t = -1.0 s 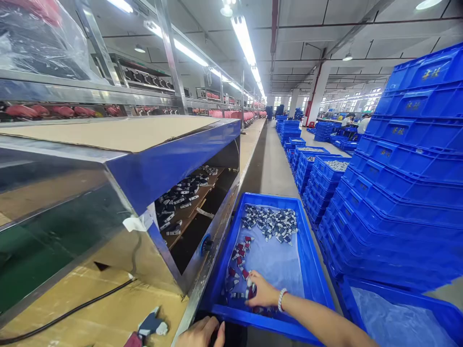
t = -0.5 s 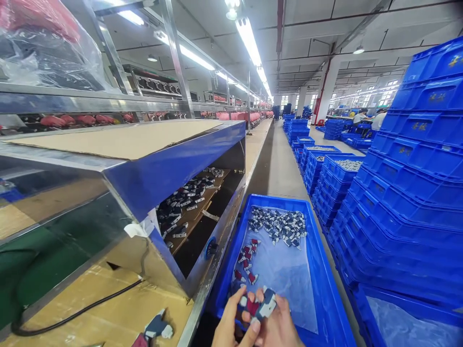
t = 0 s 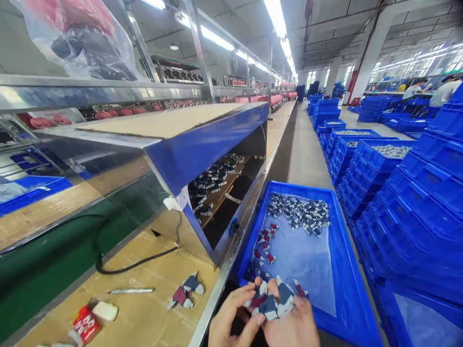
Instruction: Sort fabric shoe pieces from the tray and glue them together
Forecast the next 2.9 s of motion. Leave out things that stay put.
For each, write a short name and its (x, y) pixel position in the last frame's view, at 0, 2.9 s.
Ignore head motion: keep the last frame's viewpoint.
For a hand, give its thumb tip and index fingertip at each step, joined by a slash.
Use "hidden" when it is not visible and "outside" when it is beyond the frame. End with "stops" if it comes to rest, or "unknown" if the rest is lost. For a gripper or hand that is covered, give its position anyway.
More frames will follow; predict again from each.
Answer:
bunch of navy, maroon and white fabric pieces: (272, 300) (257, 345)
left hand: (259, 319)/(258, 302) (244, 295)/(241, 299)
right hand: (295, 298)/(277, 298) outside

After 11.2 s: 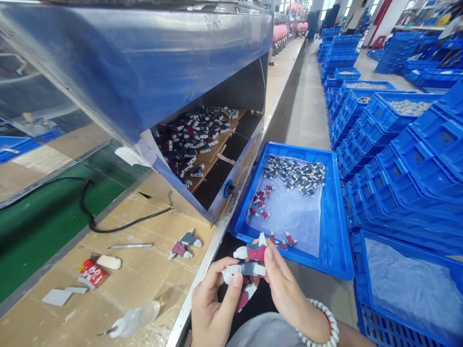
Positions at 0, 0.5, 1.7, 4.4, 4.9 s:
bunch of navy, maroon and white fabric pieces: (247, 267) (249, 270) (246, 277) hidden hidden
bunch of navy, maroon and white fabric pieces: (284, 241) (284, 241) (284, 241) (278, 240) (264, 236)
left hand: (240, 273)/(237, 265) (242, 274)/(238, 266) (243, 264)/(250, 258) unknown
right hand: (265, 249)/(253, 237) (266, 255)/(251, 238) (256, 295)/(251, 254) (279, 238)/(278, 230) (259, 238)/(261, 235)

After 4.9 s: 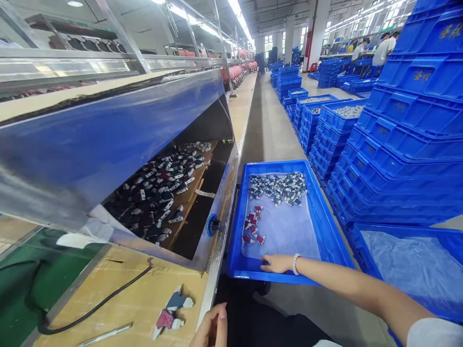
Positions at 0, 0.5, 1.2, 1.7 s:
bunch of navy, maroon and white fabric pieces: (266, 263) (266, 263) (234, 342) outside
right hand: (262, 268)/(263, 264) (263, 262)/(258, 260) outside/(242, 335) outside

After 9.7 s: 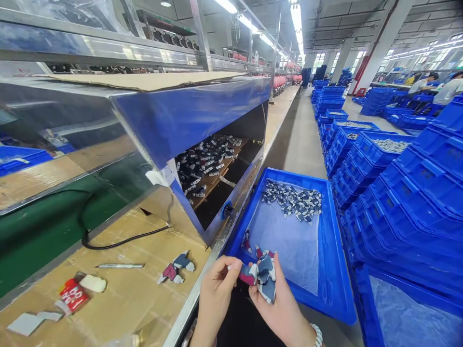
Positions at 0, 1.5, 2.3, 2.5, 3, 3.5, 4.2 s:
bunch of navy, maroon and white fabric pieces: (262, 275) (245, 325) (259, 327) (262, 338) (268, 343) (279, 329) (274, 329)
small bunch of blue-grey and white fabric pieces: hidden hidden (216, 344) outside outside outside outside
left hand: (241, 262)/(243, 269) (230, 288)/(228, 318) (207, 302)/(212, 337) (209, 314)/outside (211, 321)/outside (212, 325)/outside (215, 327)/outside
right hand: (272, 254)/(260, 257) (245, 296)/(240, 308) (259, 326)/(241, 287) (267, 339)/(245, 301) (274, 333)/(248, 307) (287, 287)/(261, 270) (281, 292)/(270, 313)

